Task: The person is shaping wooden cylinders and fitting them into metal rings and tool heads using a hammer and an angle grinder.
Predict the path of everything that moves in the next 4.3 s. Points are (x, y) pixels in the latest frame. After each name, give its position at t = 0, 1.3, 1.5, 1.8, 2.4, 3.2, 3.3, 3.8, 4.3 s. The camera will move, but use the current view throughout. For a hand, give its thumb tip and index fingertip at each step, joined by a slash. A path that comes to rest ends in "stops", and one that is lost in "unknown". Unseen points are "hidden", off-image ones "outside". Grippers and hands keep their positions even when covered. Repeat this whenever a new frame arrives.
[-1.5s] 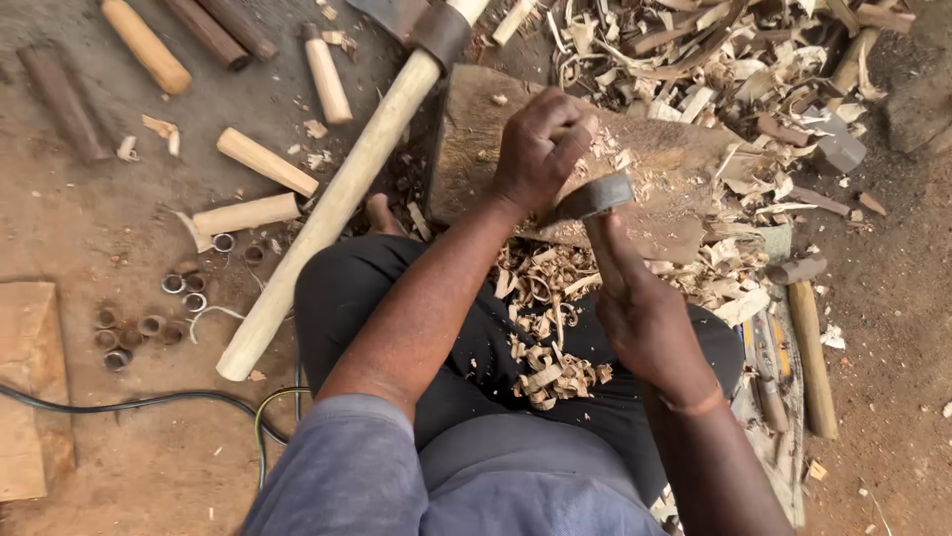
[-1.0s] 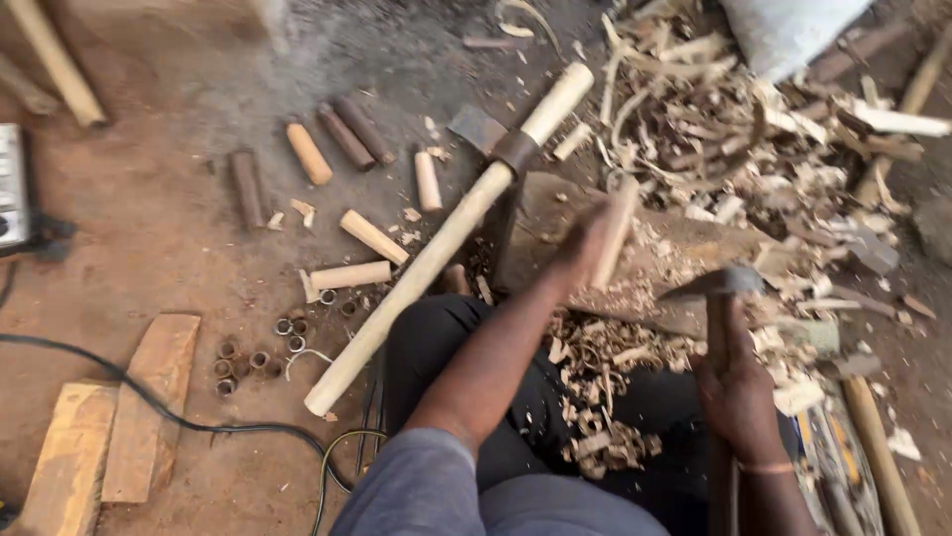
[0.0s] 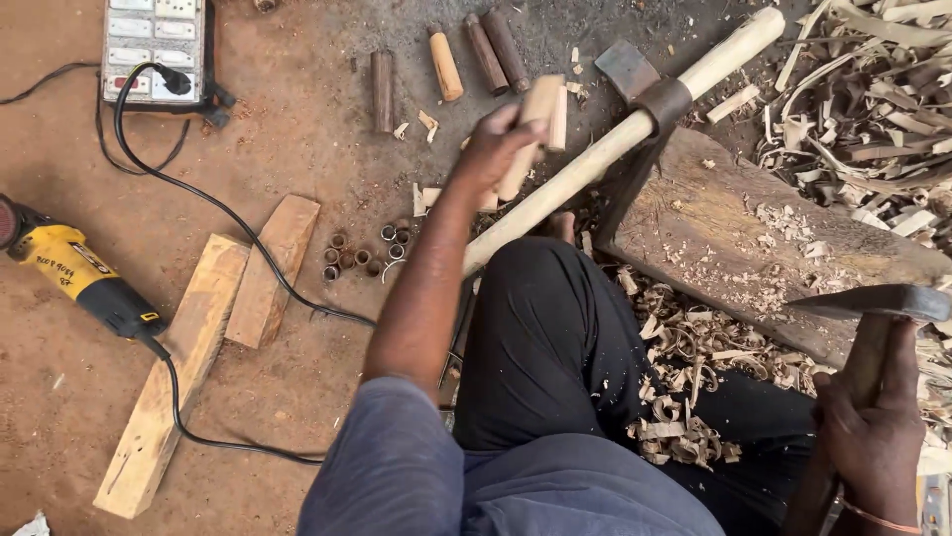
adze hammer with wooden handle: (860, 380) (844, 385) (855, 389) (845, 386) (848, 384) (833, 381) (839, 379) (827, 375) (847, 372)
longer rough-hewn pale wooden cylinder: (527, 137) (724, 220) (728, 210) (720, 218) (710, 220) (721, 214) (723, 215) (720, 215) (734, 142)
short pale wooden cylinder: (454, 199) (730, 240) (736, 236) (723, 236) stops
left hand: (542, 130)/(540, 113) (695, 247)/(702, 218) (705, 250)/(724, 207) (706, 223)/(722, 204) (695, 231)/(707, 207) (726, 224)/(708, 203) (730, 224)/(707, 204) (723, 226)/(699, 209) (762, 106)/(752, 113)
right hand: (820, 383)/(914, 324) (812, 364)/(903, 311) (823, 374)/(912, 320) (807, 379)/(887, 329) (809, 378)/(894, 327) (798, 376)/(876, 326) (801, 372)/(886, 322) (793, 370)/(871, 322) (809, 370)/(891, 320)

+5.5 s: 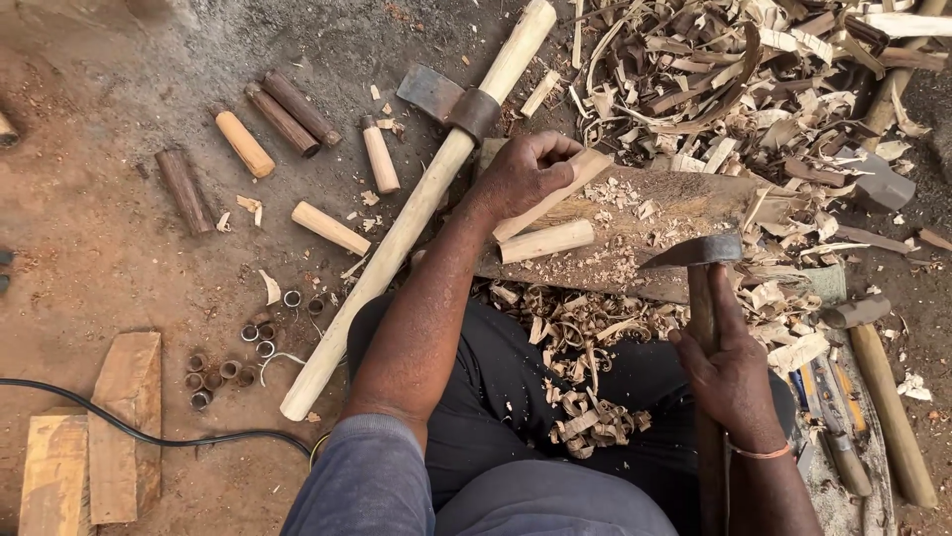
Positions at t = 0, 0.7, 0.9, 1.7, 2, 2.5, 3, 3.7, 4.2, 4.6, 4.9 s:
adze hammer with wooden handle: (704, 331) (698, 344) (698, 343) (701, 343) (700, 342) (699, 345) (702, 340) (772, 370) (758, 354) (720, 340) (717, 345)
longer rough-hewn pale wooden cylinder: (552, 195) (589, 319) (588, 292) (553, 271) (554, 270) (563, 269) (570, 282) (619, 304) (620, 304) (616, 304) (595, 248)
left hand: (575, 174)/(578, 156) (602, 306)/(590, 284) (590, 312)/(580, 282) (564, 281)/(570, 252) (565, 282)/(572, 255) (556, 283)/(569, 260) (545, 299)/(542, 285) (642, 318)/(623, 314) (641, 319)/(624, 318) (633, 317)/(620, 319) (576, 281)/(568, 253)
right hand: (673, 338)/(721, 269) (673, 341)/(724, 273) (672, 343)/(724, 275) (670, 347)/(720, 280) (670, 347)/(723, 280) (670, 347)/(719, 280) (677, 377)/(721, 305) (724, 409)/(811, 331) (708, 394)/(775, 314) (683, 376)/(737, 299) (689, 371)/(740, 306)

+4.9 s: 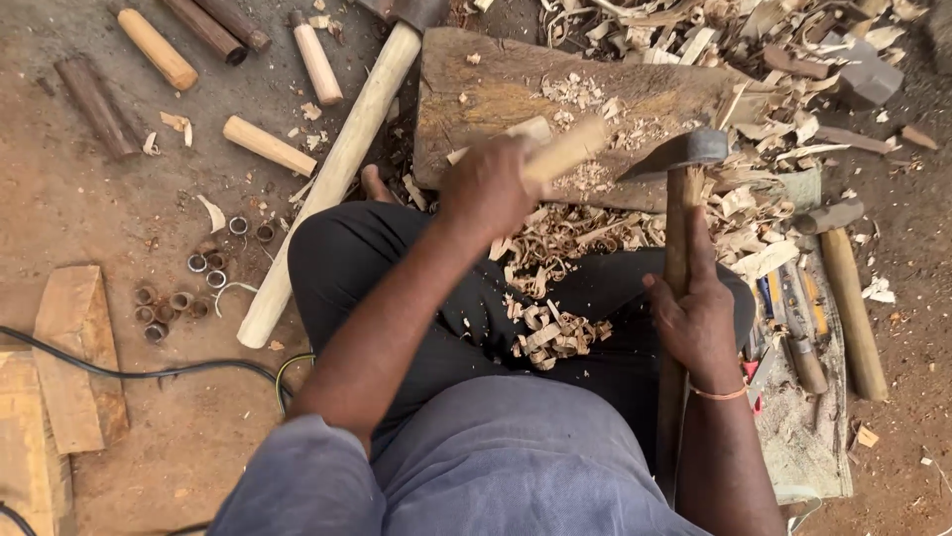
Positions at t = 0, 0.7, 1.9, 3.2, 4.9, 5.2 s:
adze hammer with wooden handle: (680, 250) (672, 241) (672, 233) outside hidden hidden
longer rough-hewn pale wooden cylinder: (556, 156) (494, 100) (511, 75) (572, 123) stops
left hand: (537, 194)/(529, 164) (470, 122)/(472, 110) (483, 128)/(476, 114) unknown
right hand: (652, 279)/(704, 207) (644, 283)/(696, 210) (637, 288)/(689, 214) outside unknown

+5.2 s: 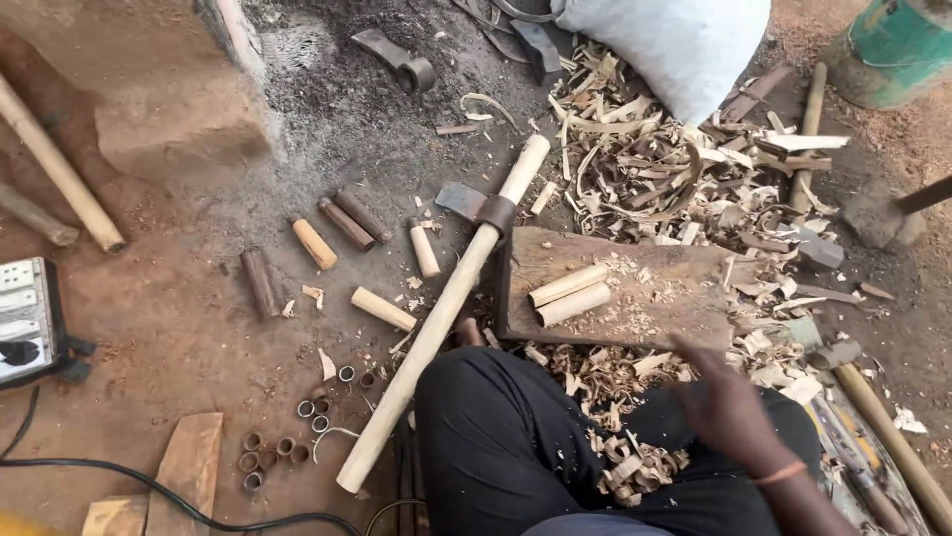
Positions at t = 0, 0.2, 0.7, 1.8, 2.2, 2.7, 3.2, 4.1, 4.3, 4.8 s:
yellow and black angle grinder: outside (325, 379) (790, 336) (783, 342) (781, 343) (865, 352) (833, 351) (790, 333) stops
longer rough-hewn pale wooden cylinder: (568, 284) (568, 284) (568, 284) (568, 284) (568, 284) (551, 295) (703, 298) stops
right hand: (664, 384)/(668, 331) (539, 416)/(550, 325) (764, 345)/(763, 323) (774, 351)/(737, 339) (775, 347)/(746, 337) (845, 368)/(840, 347) (815, 389)/(850, 353) (780, 373)/(819, 327) stops

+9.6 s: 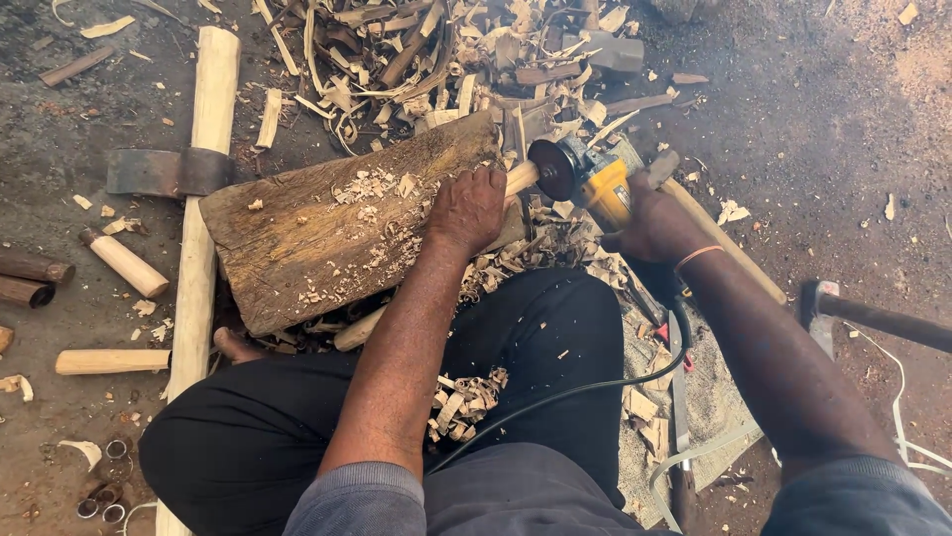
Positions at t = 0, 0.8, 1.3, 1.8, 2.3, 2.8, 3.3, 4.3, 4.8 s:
yellow and black angle grinder: (611, 192) (637, 192) (605, 186) (596, 183) (595, 184) (596, 183) (595, 183) (618, 216) (585, 201)
longer rough-hewn pale wooden cylinder: (513, 182) (501, 173) (499, 174) (498, 174) (498, 175) (499, 175) (497, 174) (448, 187) (436, 207)
left hand: (508, 203)/(491, 183) (488, 192)/(474, 167) (495, 193)/(479, 169) (495, 193)/(479, 172) (496, 194)/(479, 170) (496, 194)/(480, 171) (497, 192)/(478, 176) (468, 228)/(449, 186) (580, 366)/(560, 298)
right hand: (605, 245)/(641, 178) (626, 246)/(659, 189) (597, 238)/(630, 174) (593, 235)/(625, 172) (591, 235)/(623, 172) (595, 236)/(627, 171) (592, 236)/(623, 178) (612, 227)/(595, 213) (587, 210)/(555, 200)

